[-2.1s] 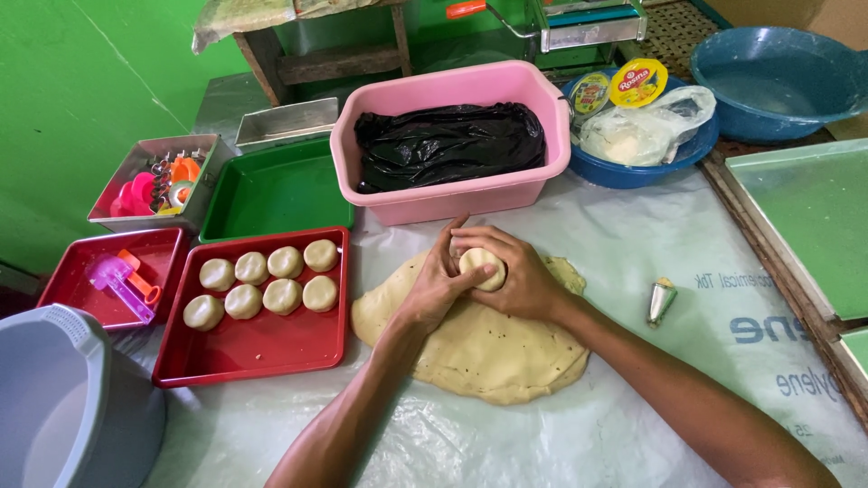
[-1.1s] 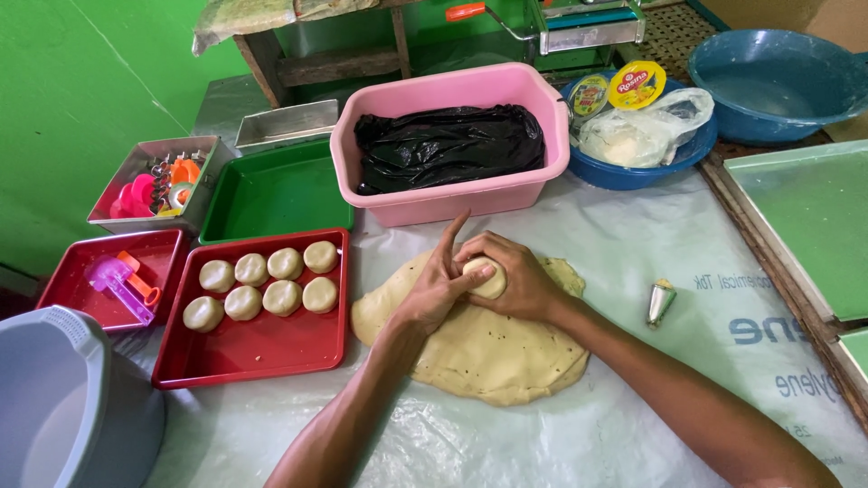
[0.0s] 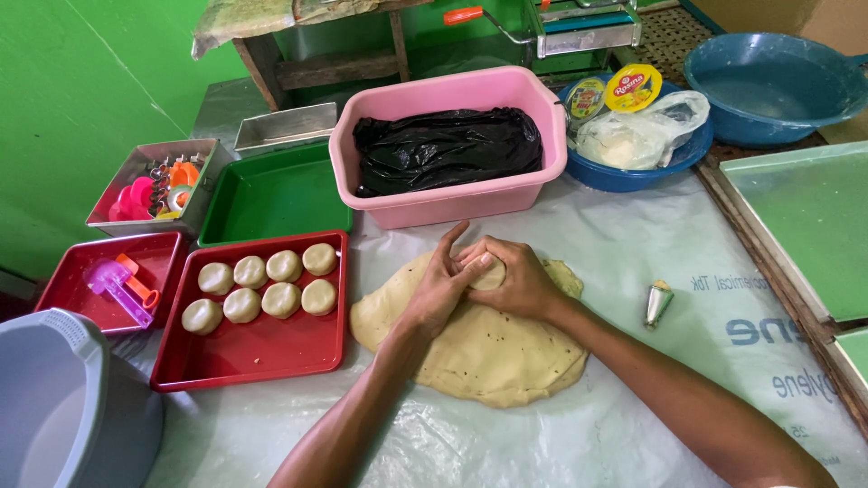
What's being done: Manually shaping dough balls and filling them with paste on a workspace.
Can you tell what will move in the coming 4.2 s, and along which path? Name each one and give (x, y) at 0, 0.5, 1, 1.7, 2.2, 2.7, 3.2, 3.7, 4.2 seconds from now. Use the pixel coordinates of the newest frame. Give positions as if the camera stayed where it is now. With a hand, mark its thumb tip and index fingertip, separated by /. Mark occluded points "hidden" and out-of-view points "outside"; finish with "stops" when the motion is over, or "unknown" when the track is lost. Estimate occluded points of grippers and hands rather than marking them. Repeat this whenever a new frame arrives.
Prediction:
left hand: (485, 260)/(464, 222) (499, 285)/(467, 217) (494, 277)/(464, 221) (486, 266)/(464, 226) (497, 274)/(471, 222) (483, 254)/(466, 220) (500, 277)/(470, 220) (480, 253)/(471, 226) (482, 256)/(473, 225)
right hand: (456, 293)/(463, 267) (466, 293)/(462, 265) (463, 289)/(459, 268) (461, 304)/(460, 276) (465, 298)/(461, 264) (459, 304)/(459, 270) (466, 293)/(469, 265) (462, 285)/(466, 259) (465, 302)/(456, 228)

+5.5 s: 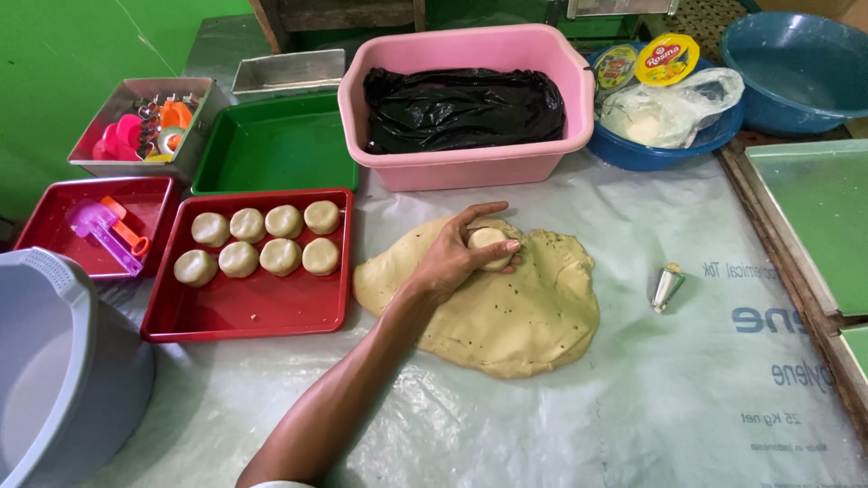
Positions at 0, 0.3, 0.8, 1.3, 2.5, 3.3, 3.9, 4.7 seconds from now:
small round dough ball: (490, 247) (477, 247) (480, 243) (480, 242) (481, 227) (472, 245) (512, 259) (521, 263)
left hand: (515, 247)/(506, 204) (504, 248)/(498, 207) (507, 247)/(501, 207) (504, 239)/(499, 204) (495, 243)/(470, 181) (421, 190)/(447, 179) (489, 250)/(494, 184) (501, 279)/(506, 190)
right hand: (786, 245)/(782, 217) (862, 243)/(858, 215) outside outside (468, 244)/(457, 198) (440, 254)/(440, 208) (550, 180)/(504, 151) (569, 169)/(510, 145)

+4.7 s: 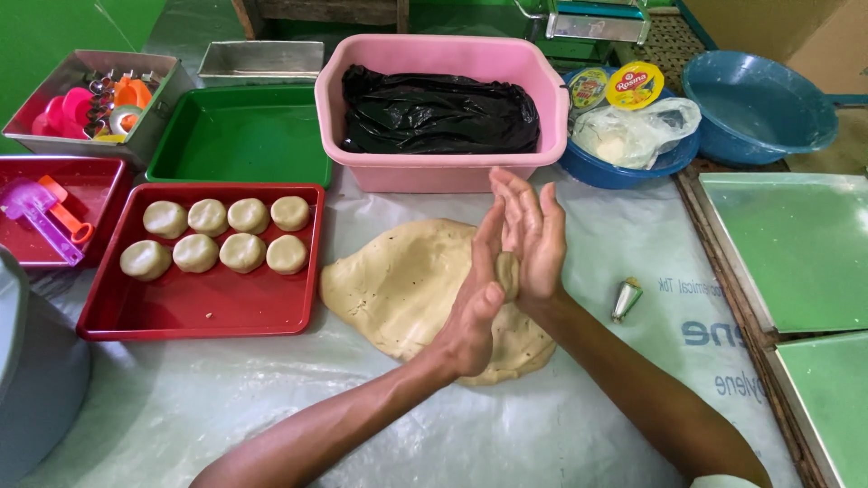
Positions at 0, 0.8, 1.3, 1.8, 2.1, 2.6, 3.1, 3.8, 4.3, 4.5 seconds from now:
small round dough ball: (507, 275) (479, 277) (519, 270) (460, 234) (464, 237) (455, 247) (456, 246) (451, 249) (457, 243) (466, 235)
left hand: (495, 291)/(496, 203) (434, 222)/(459, 176) (548, 294)/(514, 218) (470, 222)/(443, 176) (484, 249)/(444, 182) (482, 263)/(449, 190) (486, 267)/(448, 195) (491, 265)/(448, 196) (489, 256)/(461, 207) (469, 223)/(457, 197)
right hand: (555, 187)/(498, 160) (500, 235)/(483, 177) (591, 171)/(546, 168) (450, 270)/(447, 200) (458, 255)/(454, 218) (448, 263)/(434, 230) (451, 262)/(438, 229) (444, 264)/(435, 234) (453, 258)/(443, 230) (469, 228)/(454, 213)

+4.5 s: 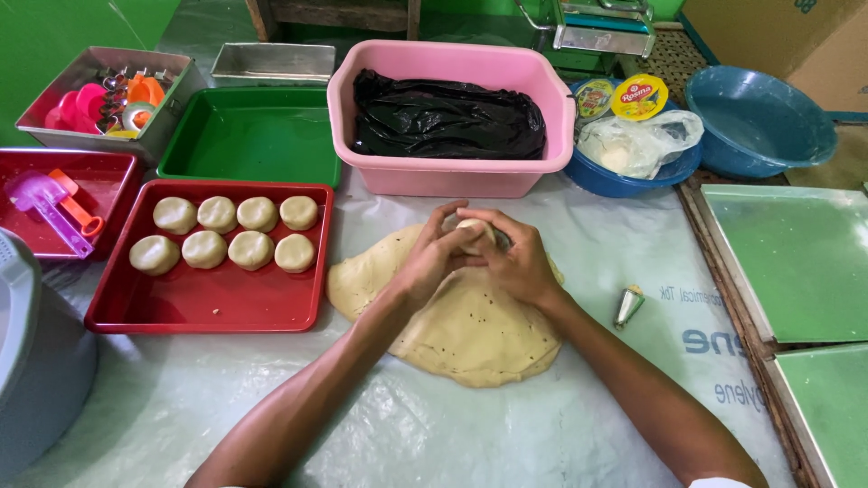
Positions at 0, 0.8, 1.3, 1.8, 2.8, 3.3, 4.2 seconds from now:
small round dough ball: (473, 236) (482, 248) (493, 244) (477, 237) (465, 244) (461, 242) (469, 245)
left hand: (477, 224)/(465, 200) (497, 266)/(464, 194) (502, 259)/(466, 197) (493, 240)/(480, 202) (497, 264)/(472, 200) (492, 257)/(478, 199) (502, 267)/(478, 202)
right hand: (477, 229)/(462, 214) (459, 263)/(457, 235) (467, 256)/(464, 232) (462, 258)/(462, 213) (476, 251)/(457, 228) (462, 254)/(459, 227) (465, 258)/(459, 229)

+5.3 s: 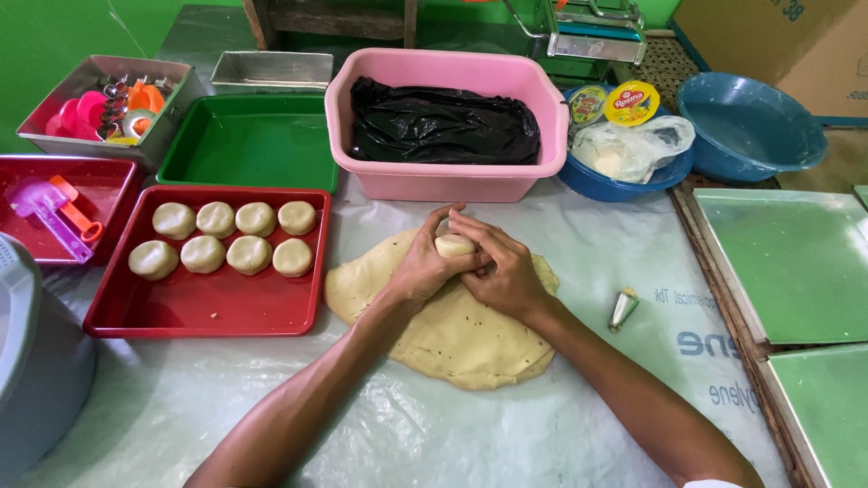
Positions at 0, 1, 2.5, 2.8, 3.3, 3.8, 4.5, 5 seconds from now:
small round dough ball: (454, 247) (455, 258) (482, 255) (472, 243) (469, 256) (473, 249) (471, 255) (467, 248)
left hand: (487, 264)/(464, 205) (463, 228)/(445, 198) (489, 266)/(466, 205) (483, 254)/(454, 200) (476, 243)/(459, 206) (483, 259)/(467, 206) (479, 252)/(464, 209) (479, 257)/(454, 204)
right hand: (464, 260)/(449, 225) (439, 280)/(439, 234) (459, 263)/(461, 244) (457, 265)/(456, 219) (442, 277)/(446, 236) (452, 266)/(455, 231) (449, 269)/(453, 241) (456, 263)/(454, 229)

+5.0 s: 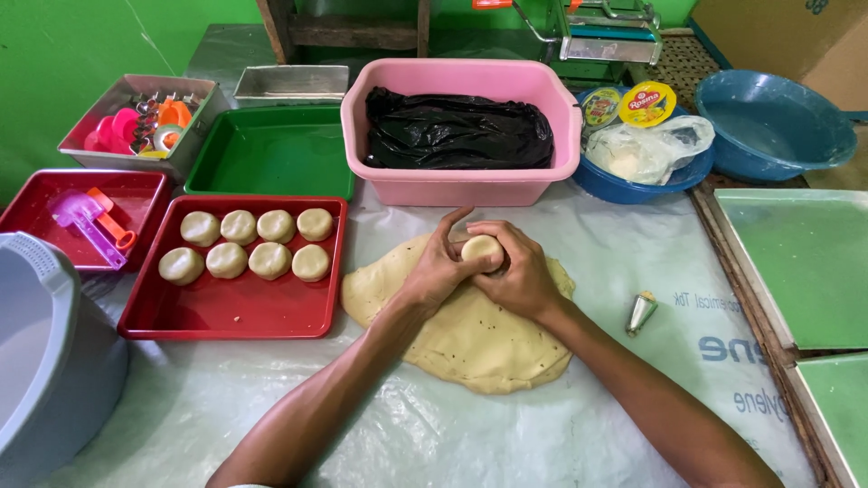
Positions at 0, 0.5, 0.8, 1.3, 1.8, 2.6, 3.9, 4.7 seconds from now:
small round dough ball: (481, 252) (469, 260) (479, 264) (489, 200) (186, 295) (135, 328) (165, 311) (165, 311)
left hand: (494, 261)/(469, 209) (492, 273)/(472, 207) (491, 262)/(478, 209) (454, 234)/(479, 231) (486, 281)/(486, 258) (484, 267)/(485, 237) (518, 280)/(526, 258) (548, 294)/(531, 239)
right hand: (471, 267)/(468, 233) (487, 287)/(465, 262) (487, 281)/(479, 263) (496, 240)/(475, 180) (211, 305)/(182, 281) (169, 330)/(149, 301) (534, 264)/(542, 255) (534, 258)/(553, 272)

